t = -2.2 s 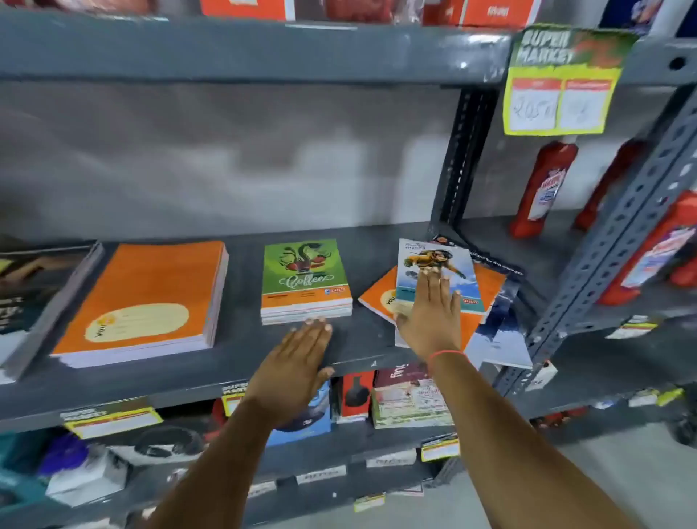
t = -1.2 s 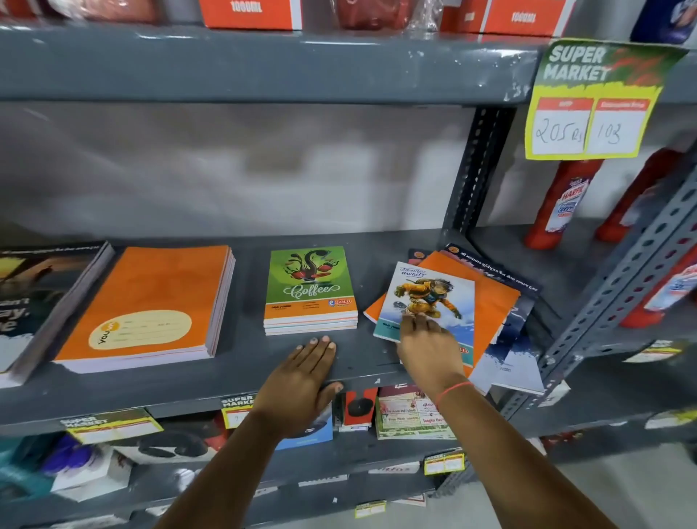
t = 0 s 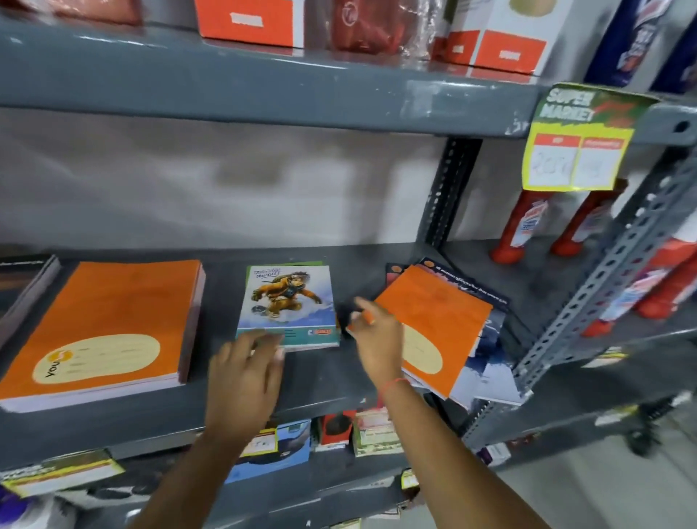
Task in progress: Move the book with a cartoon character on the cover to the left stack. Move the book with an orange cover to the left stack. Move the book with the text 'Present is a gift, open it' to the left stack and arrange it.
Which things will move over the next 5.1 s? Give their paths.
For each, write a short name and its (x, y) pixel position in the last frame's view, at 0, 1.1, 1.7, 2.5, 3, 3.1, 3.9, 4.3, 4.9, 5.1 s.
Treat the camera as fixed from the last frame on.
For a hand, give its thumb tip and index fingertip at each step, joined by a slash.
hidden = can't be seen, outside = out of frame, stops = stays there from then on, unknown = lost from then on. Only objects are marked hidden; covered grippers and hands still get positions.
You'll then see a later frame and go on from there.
orange notebook: (431, 325) (421, 290) (117, 308) (118, 329) stops
'Present is a gift' notebook: (488, 360) (488, 360) (488, 360) (488, 360) (448, 326) (450, 326) (424, 301) (206, 273) outside outside
left hand: (280, 347)/(274, 348) (357, 287)/(365, 285) (10, 352)/(21, 339) (173, 298)/(184, 293) (382, 326)/(377, 320) (382, 325)/(375, 322) (346, 279)/(349, 277) (75, 275)/(89, 272) outside outside
right hand: (355, 314)/(352, 297) (458, 316)/(464, 310) (177, 319)/(173, 310) (286, 291)/(283, 289) (484, 354)/(479, 358) (487, 356)/(484, 359) (459, 324)/(477, 328) (258, 288)/(265, 287) outside outside

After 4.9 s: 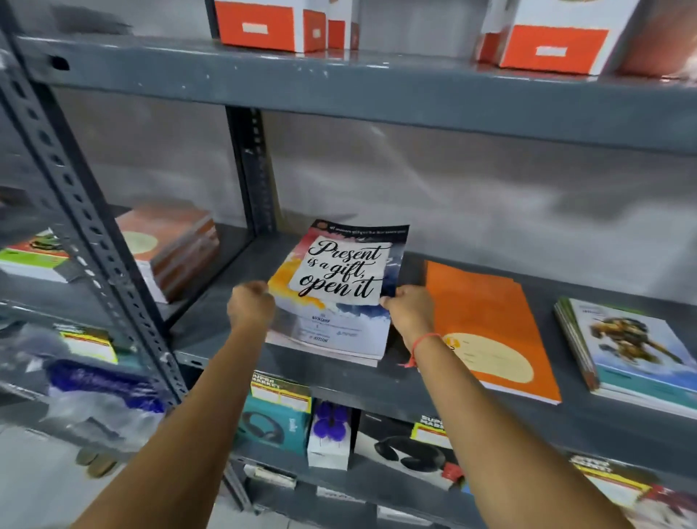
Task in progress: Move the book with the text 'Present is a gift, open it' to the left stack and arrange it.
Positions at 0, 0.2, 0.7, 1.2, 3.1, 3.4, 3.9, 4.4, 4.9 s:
'Present is a gift' notebook: outside outside outside outside (364, 287) (331, 300) (322, 301) (323, 297) (323, 293)
left hand: (257, 298)/(269, 296) (257, 306)/(259, 315) (339, 287)/(332, 259) outside (283, 303)/(289, 292) (272, 308)/(268, 308) (249, 303)/(261, 299) (266, 337)/(260, 305) (258, 341)/(259, 311)
right hand: (384, 301)/(390, 305) (377, 312)/(374, 317) (481, 294)/(477, 286) outside (408, 313)/(425, 310) (377, 326)/(387, 329) (378, 314)/(388, 309) (350, 370)/(381, 321) (358, 363)/(382, 324)

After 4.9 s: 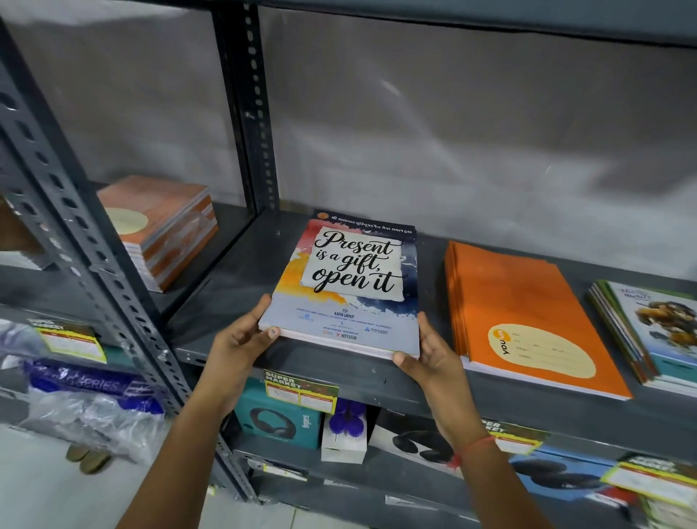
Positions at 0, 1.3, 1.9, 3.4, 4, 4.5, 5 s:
left hand: (273, 335)/(271, 301) (271, 319)/(270, 294) (274, 318)/(267, 295) (268, 308)/(262, 287) (273, 307)/(273, 287) (272, 320)/(270, 291) (274, 324)/(258, 294)
right hand: (391, 359)/(413, 313) (397, 343)/(416, 310) (399, 344)/(415, 315) (397, 341)/(417, 310) (384, 346)/(416, 308) (391, 342)/(413, 308) (400, 353)/(415, 316)

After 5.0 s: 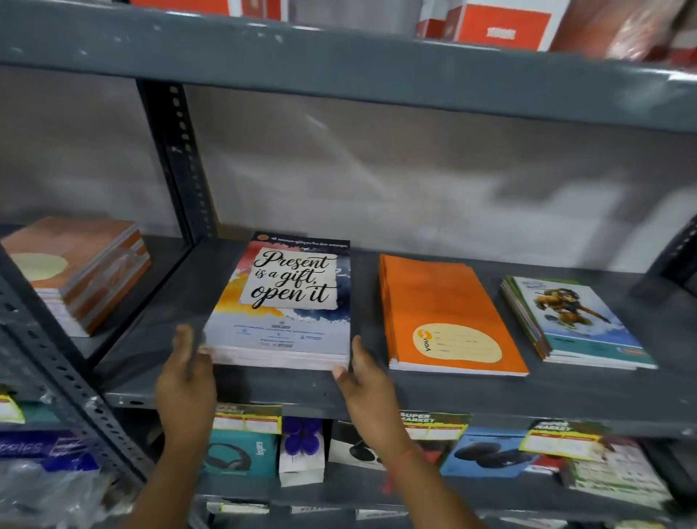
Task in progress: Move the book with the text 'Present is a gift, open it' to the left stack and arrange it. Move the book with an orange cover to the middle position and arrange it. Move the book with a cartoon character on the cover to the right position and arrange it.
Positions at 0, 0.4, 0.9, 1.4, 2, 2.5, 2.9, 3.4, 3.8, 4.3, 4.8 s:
cartoon character notebook: (577, 317) (577, 317) (577, 317) (577, 317) (577, 317) (577, 317) (577, 317) (559, 319) (552, 316) stops
left hand: (210, 353)/(192, 326) (408, 352)/(396, 329) (417, 363)/(399, 334) (411, 357)/(394, 338) (407, 354)/(391, 339) (456, 353)/(448, 324) (577, 340)/(538, 315) (577, 353)/(548, 327) (563, 354)/(544, 334) (557, 352)/(540, 333) (552, 349)/(535, 334)
right hand: (332, 364)/(346, 327) (528, 346)/(518, 334) (512, 370)/(511, 335) (513, 359)/(510, 332) (509, 361)/(507, 336) (570, 356)/(564, 342) (682, 345)/(667, 339) (657, 366)/(626, 332) (640, 364)/(629, 334) (643, 359)/(633, 337) (642, 358)/(632, 337)

